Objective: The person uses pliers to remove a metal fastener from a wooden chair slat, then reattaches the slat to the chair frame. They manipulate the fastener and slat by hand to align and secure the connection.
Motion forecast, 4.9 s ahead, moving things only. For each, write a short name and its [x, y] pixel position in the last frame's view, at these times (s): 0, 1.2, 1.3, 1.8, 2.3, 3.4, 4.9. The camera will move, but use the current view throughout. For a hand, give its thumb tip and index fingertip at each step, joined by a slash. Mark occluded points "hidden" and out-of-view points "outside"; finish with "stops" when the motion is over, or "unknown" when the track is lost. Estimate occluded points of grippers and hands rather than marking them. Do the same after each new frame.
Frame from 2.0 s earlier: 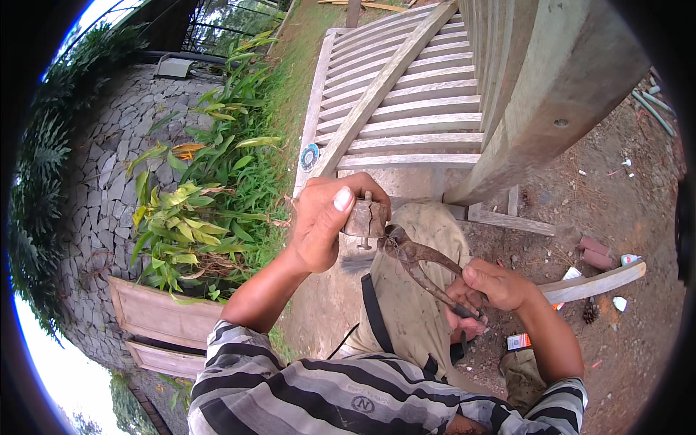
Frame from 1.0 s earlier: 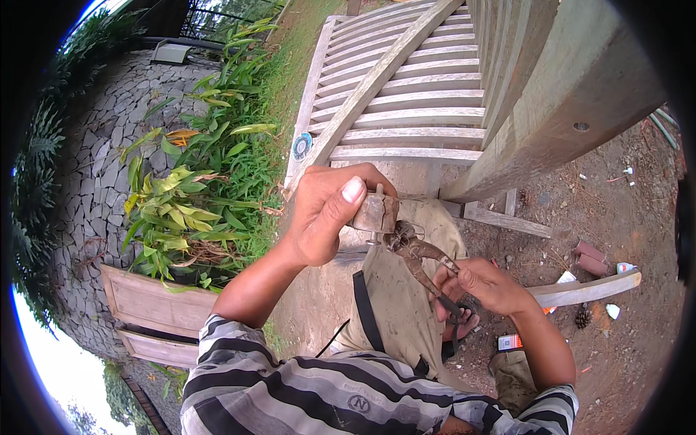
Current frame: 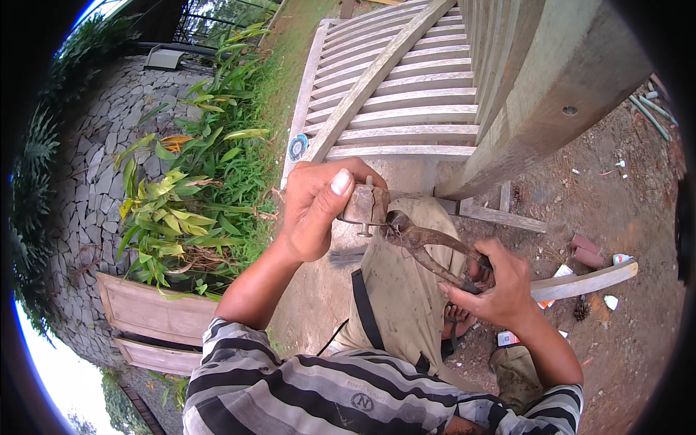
rusty metal pliers: [422, 241] [421, 304] [400, 317] [428, 256] [443, 218] [487, 276] [487, 276]
curved wooden armrest: [584, 284] [584, 284] [584, 284] [584, 284] [584, 284] [575, 287] [316, 149]
wooden support slat with cracked end: [363, 204] [371, 200] [363, 203] [384, 201] [383, 205] [445, 222] [268, 155]
left hand: [349, 174]/[381, 194] [358, 175]/[384, 195] [352, 171]/[384, 193] [378, 173]/[394, 193] [370, 179]/[391, 195] [442, 239]/[449, 197] [288, 149]/[260, 149]
right hand: [445, 284]/[467, 241] [458, 316]/[430, 338] [434, 339]/[412, 333] [473, 265]/[442, 231] [480, 245]/[454, 205] [573, 291]/[570, 274] [273, 117]/[323, 31]

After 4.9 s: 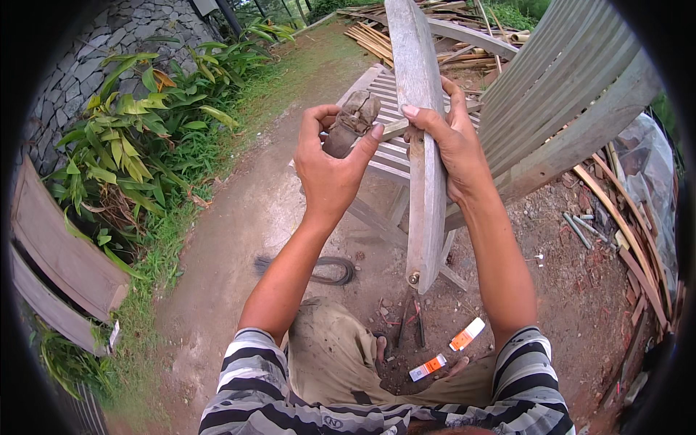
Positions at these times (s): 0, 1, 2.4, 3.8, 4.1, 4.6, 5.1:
curved wooden armrest: [422, 136] [429, 43] [423, 125] [549, 174] [557, 206] [555, 179] [561, 181]
wooden support slat with cracked end: [350, 122] [364, 146] [389, 141] [430, 158] [423, 161] [428, 161] [423, 155]
left hand: [374, 127]/[342, 115] [386, 163]/[356, 132] [413, 168]/[351, 113] [428, 187]/[399, 142] [417, 192]/[397, 142] [417, 193]/[398, 143] [418, 188]/[407, 119]
right hand: [407, 103]/[431, 82] [415, 86]/[405, 32] [348, 110]/[393, 98] [568, 106]/[481, 37] [520, 56]/[468, 24] [536, 70]/[482, 48] [568, 116]/[490, 56]

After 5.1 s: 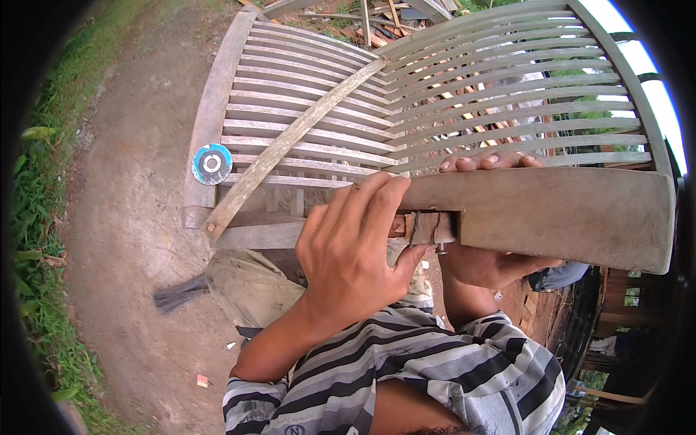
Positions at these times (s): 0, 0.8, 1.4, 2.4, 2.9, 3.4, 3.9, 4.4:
curved wooden armrest: [506, 209] [522, 182] [340, 77] hidden hidden [365, 246] [242, 65] [355, 76]
wooden support slat with cracked end: [426, 227] [405, 216] [361, 223] hidden hidden [249, 275] [254, 213] [325, 211]
left hand: [410, 248]/[405, 179] [407, 239]/[429, 161] [384, 241]/[389, 117] unknown
right hand: [566, 271]/[532, 156] [461, 249]/[470, 183] [471, 245]/[470, 223] unknown

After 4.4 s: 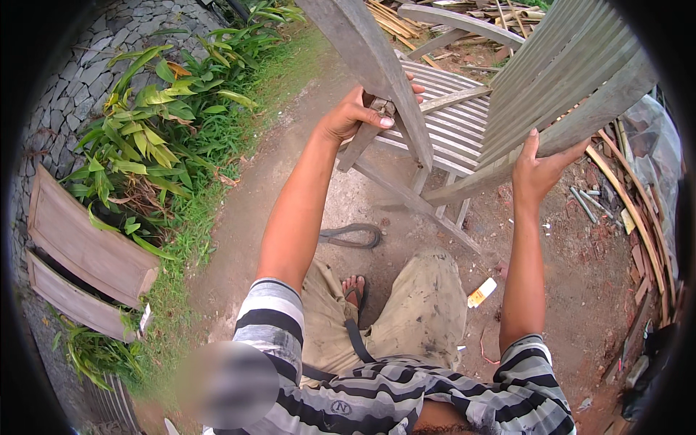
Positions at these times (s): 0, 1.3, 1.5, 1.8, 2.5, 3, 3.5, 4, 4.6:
rusty metal pliers: [431, 269] [431, 269] [431, 269] [431, 269] [431, 269] [442, 290] [454, 319] [500, 277] [420, 179]
curved wooden armrest: [370, 60] [524, 138] [517, 132] [490, 110] [402, 71] [396, 50] [435, 50] [461, 58] [505, 80]
wooden support slat with cracked end: [372, 120] [459, 170] [455, 167] [445, 161] [397, 121] [397, 121] [415, 125] [424, 131] [440, 147]
left hand: [387, 129]/[409, 76] [457, 185]/[473, 142] [456, 180]/[472, 138] [448, 167]/[468, 130] [414, 133]/[428, 88] [404, 137]/[424, 100] [418, 140]/[438, 97] [421, 147]/[444, 95] [428, 158]/[451, 113]
right hand: [534, 129]/[589, 134] [454, 180]/[461, 184] [455, 176]/[460, 182] [467, 182]/[468, 187] [431, 282]/[440, 276] [433, 297]/[439, 293] [437, 337]/[452, 330] [502, 287]/[541, 303] [434, 247]/[457, 228]

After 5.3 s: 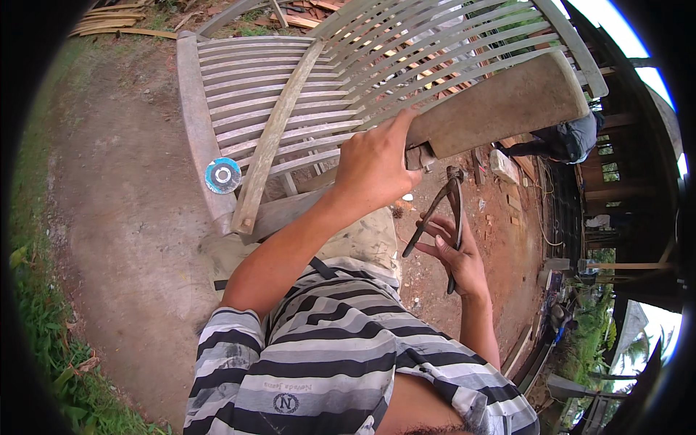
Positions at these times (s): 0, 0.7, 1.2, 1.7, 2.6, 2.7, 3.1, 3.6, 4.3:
rusty metal pliers: [448, 209] [429, 242] [422, 236] [405, 255] [472, 220] [463, 235] [406, 250] [411, 249] [440, 205]
curved wooden armrest: [489, 109] [466, 107] [450, 106] [438, 103] [445, 107] [446, 106] [447, 108] [459, 105] [476, 114]
wooden support slat with cracked end: [416, 158] [400, 158] [397, 158] [393, 155] [394, 157] [394, 156] [396, 156] [398, 156] [407, 159]
left hand: [412, 172]/[407, 111] [404, 171]/[395, 116] [402, 172]/[400, 121] [403, 171]/[399, 122] [399, 171]/[394, 121] [398, 169]/[393, 120] [401, 170]/[397, 121] [399, 173]/[389, 117] [407, 177]/[401, 118]
right hand: [433, 240]/[448, 200] [427, 250]/[419, 235] [416, 247]/[410, 235] [409, 271]/[413, 263] [464, 235]/[465, 233] [461, 252]/[458, 249] [395, 250]/[382, 234] [395, 261]/[387, 246] [452, 255]/[452, 201]

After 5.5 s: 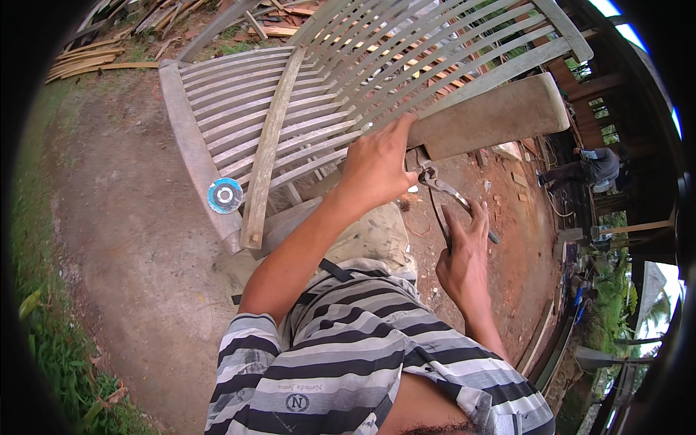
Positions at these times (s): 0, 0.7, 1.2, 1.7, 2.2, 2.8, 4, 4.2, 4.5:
rusty metal pliers: [446, 196] [441, 195] [445, 204] [435, 197] [439, 200] [442, 190] [428, 201] [436, 209] [448, 202]
left hand: [409, 172]/[412, 120] [413, 177]/[411, 126] [414, 179]/[412, 125] [409, 177]/[408, 120] [412, 178]/[412, 121] [411, 176]/[408, 116] [429, 119]/[437, 121] [430, 121]/[435, 118] [437, 123]/[433, 121]
right hand: [458, 251]/[448, 204] [446, 230]/[448, 213] [448, 223]/[441, 234] [442, 225]/[441, 206] [447, 217]/[435, 226] [447, 225]/[449, 192] [446, 228]/[438, 234] [435, 240]/[425, 212] [452, 226]/[444, 194]

